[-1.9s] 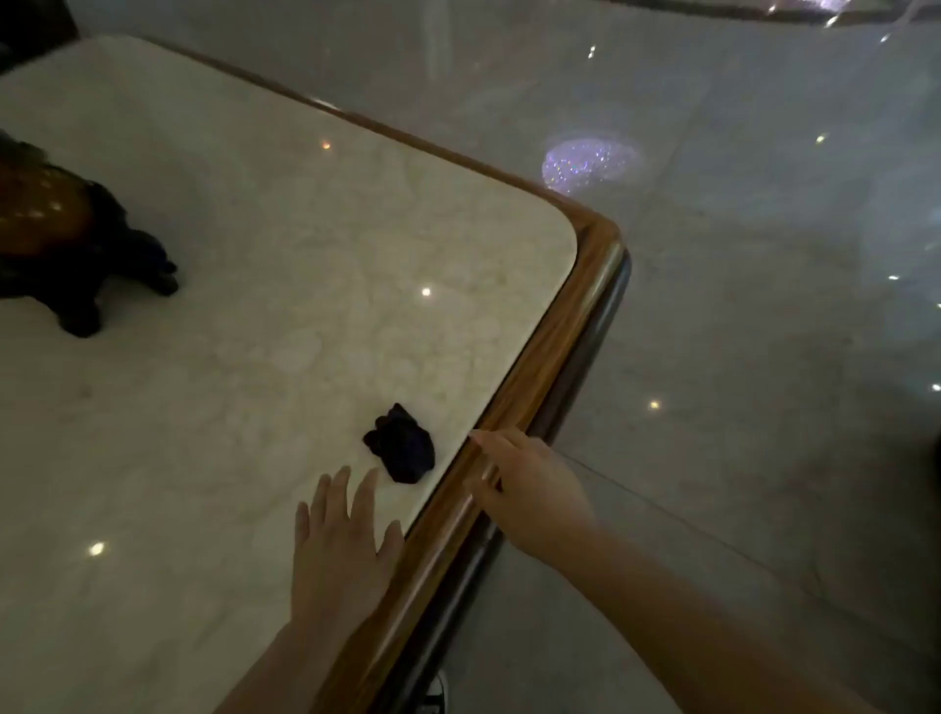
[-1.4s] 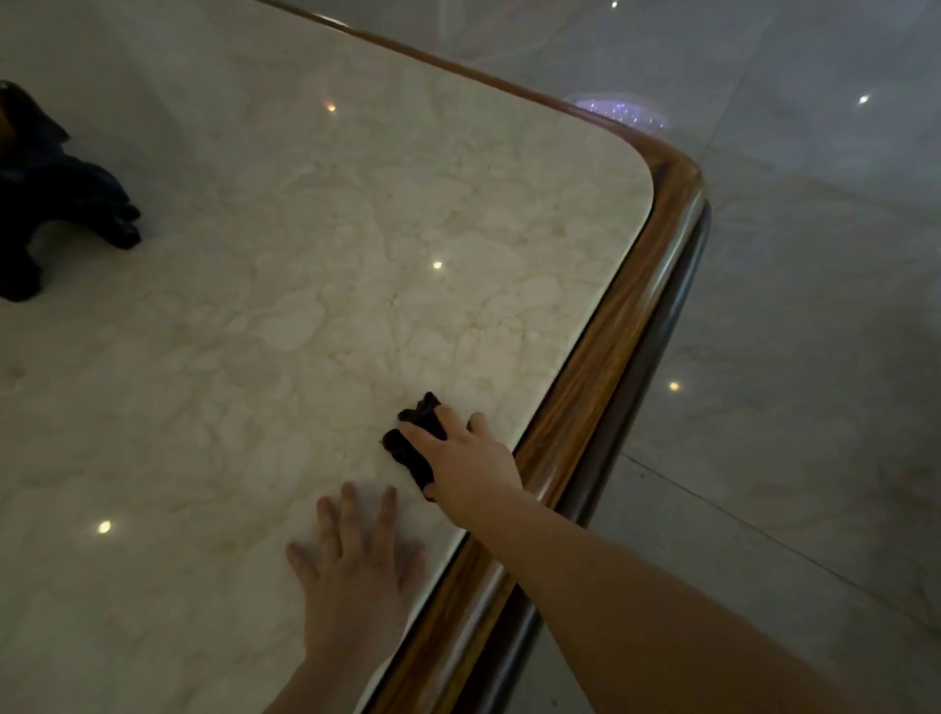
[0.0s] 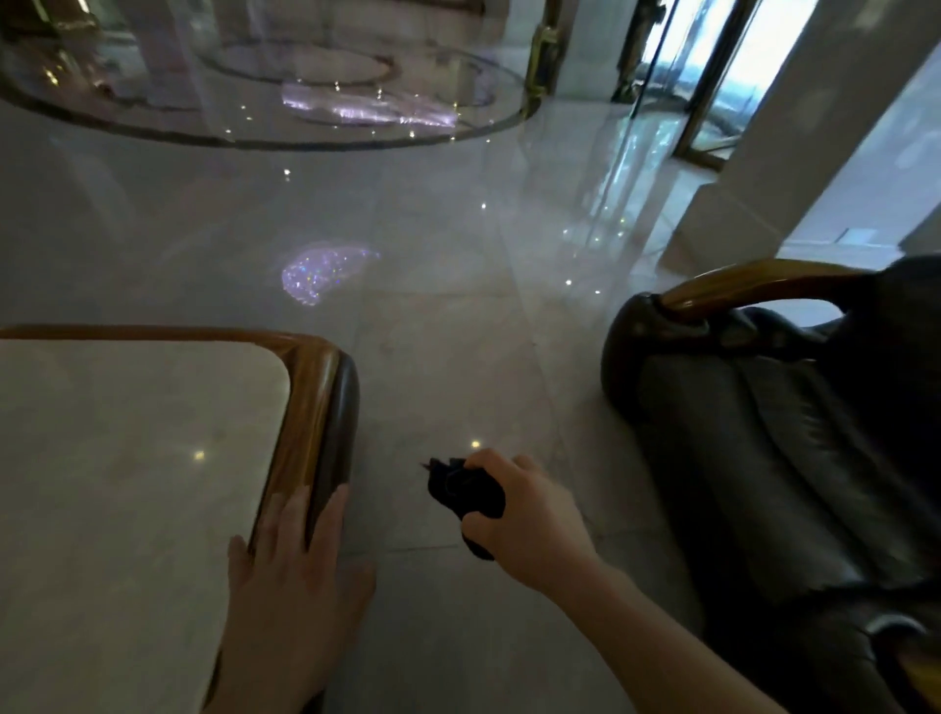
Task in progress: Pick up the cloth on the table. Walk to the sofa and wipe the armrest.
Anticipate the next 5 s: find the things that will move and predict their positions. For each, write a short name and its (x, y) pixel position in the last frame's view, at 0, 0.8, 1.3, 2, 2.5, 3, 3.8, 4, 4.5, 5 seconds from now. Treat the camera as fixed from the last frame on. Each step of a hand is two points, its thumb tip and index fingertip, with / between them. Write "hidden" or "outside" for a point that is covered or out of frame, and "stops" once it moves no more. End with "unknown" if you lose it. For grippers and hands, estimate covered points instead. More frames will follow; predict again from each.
small dark cloth: (466, 498) outside outside outside outside outside outside outside outside outside
left hand: (371, 568)/(337, 509) (731, 573)/(672, 460) outside outside outside outside outside outside outside outside
right hand: (468, 515)/(464, 462) (931, 604)/outside outside outside outside outside outside outside outside outside

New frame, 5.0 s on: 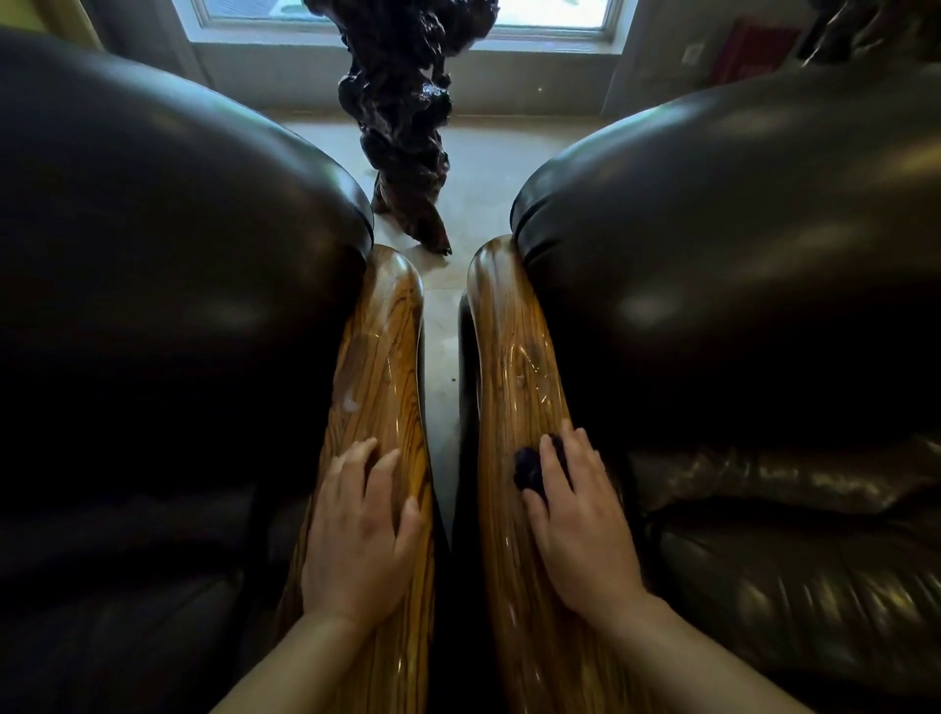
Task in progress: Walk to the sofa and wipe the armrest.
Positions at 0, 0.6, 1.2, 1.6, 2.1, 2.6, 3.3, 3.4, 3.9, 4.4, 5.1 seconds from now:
small dark cloth: (531, 467) (521, 404) (524, 434) (547, 429) (527, 350) (511, 314) (466, 324) (467, 363) (482, 357) (521, 408) (575, 615)
left hand: (411, 499)/(394, 456) (406, 503)/(393, 459) (405, 500)/(394, 458) (405, 499)/(395, 456) (408, 497)/(397, 456) (405, 500)/(399, 457) (404, 501)/(398, 458) (404, 503)/(398, 460) (400, 501)/(393, 458) (405, 505)/(394, 458) (363, 649)/(356, 574)
right hand: (532, 489)/(546, 437) (511, 422)/(534, 379) (520, 460)/(526, 408) (562, 408)/(547, 388) (506, 388)/(502, 356) (489, 345)/(492, 320) (465, 351)/(453, 338) (473, 396)/(455, 384) (482, 401)/(469, 376) (498, 461)/(492, 415) (559, 694)/(536, 622)

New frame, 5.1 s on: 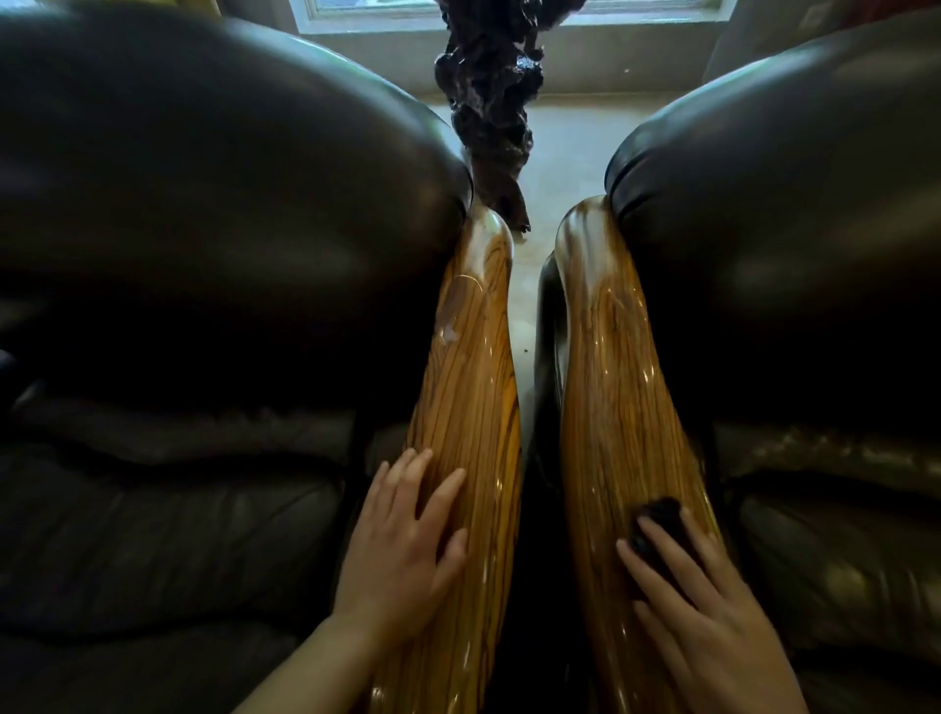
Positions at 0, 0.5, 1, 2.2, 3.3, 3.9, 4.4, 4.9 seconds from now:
small dark cloth: (657, 530) (657, 526) (556, 436) (466, 289) (448, 310) (456, 289) (455, 301) (454, 313)
left hand: (462, 528)/(456, 469) (461, 534)/(455, 469) (478, 477)/(467, 437) (459, 469)/(453, 425) stops
right hand: (637, 594)/(617, 532) (639, 589)/(618, 532) (556, 483)/(534, 451) (460, 315)/(451, 301) (440, 296)/(429, 281) (456, 313)/(454, 284) (453, 285)/(467, 254) (457, 292)/(463, 265)

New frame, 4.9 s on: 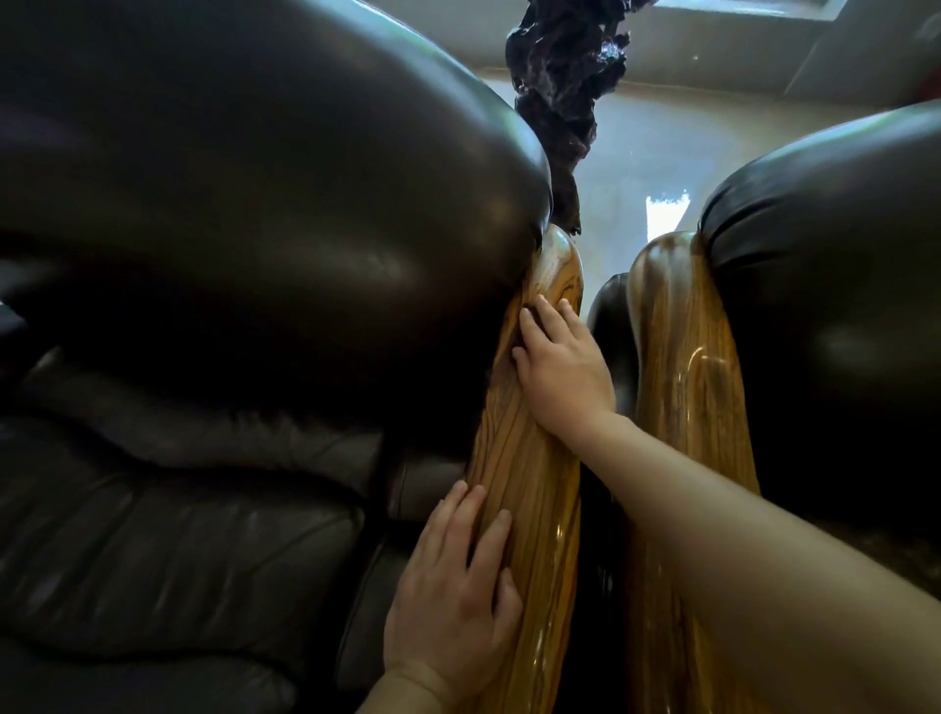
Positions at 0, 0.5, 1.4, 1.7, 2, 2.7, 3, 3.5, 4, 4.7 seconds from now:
small dark cloth: (516, 368) (513, 384) (421, 614) (402, 674) (425, 638) outside outside outside outside hidden
left hand: (506, 573)/(505, 514) (496, 648)/(499, 567) outside outside outside outside outside outside outside unknown
right hand: (522, 341)/(531, 305) (503, 415)/(507, 379) (415, 670)/(399, 605) outside/(389, 683) (449, 710)/(421, 647) outside outside outside outside unknown

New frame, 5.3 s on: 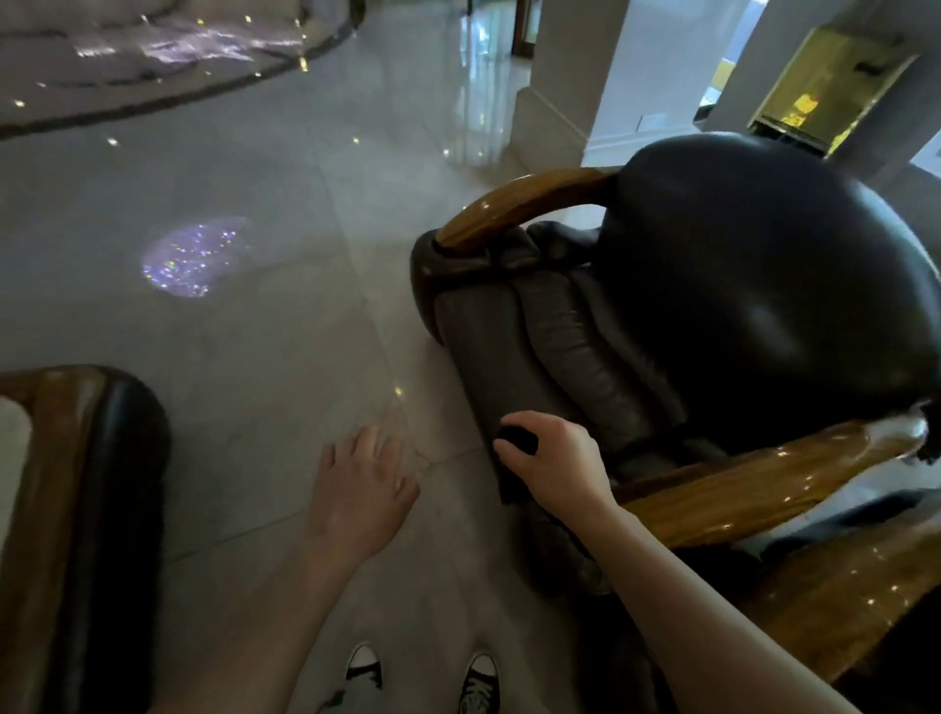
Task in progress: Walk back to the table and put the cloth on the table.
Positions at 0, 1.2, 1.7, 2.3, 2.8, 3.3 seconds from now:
small dark cloth: (515, 453) outside outside outside outside outside
left hand: (411, 475)/(394, 446) outside outside outside outside outside
right hand: (499, 440)/(501, 419) outside outside outside outside outside

